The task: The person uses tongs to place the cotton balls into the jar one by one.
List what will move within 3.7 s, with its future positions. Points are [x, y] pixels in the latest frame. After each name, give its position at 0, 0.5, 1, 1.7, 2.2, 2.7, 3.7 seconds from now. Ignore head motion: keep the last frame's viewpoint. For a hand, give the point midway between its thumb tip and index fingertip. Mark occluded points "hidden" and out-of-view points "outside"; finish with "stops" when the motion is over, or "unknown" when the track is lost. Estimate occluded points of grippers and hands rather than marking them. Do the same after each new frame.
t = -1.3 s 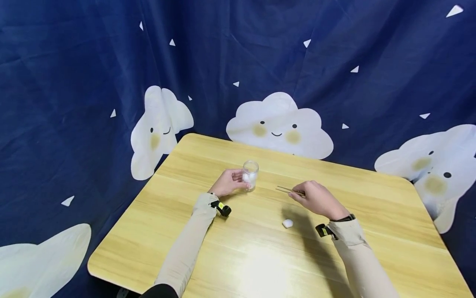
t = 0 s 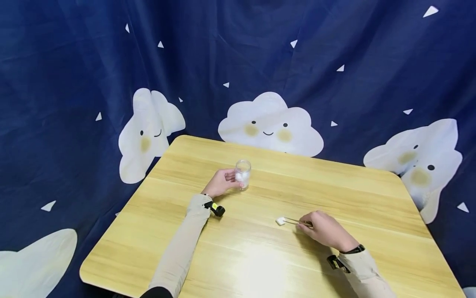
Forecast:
metal tweezers: [297, 222] [298, 224] [298, 222] [294, 206] [286, 185] [277, 172] [260, 166]
white cotton ball: [280, 221] [281, 222] [281, 220] [277, 203] [270, 183] [261, 171] [245, 164]
right hand: [298, 230] [299, 233] [299, 231] [294, 211] [286, 191] [277, 179] [259, 171]

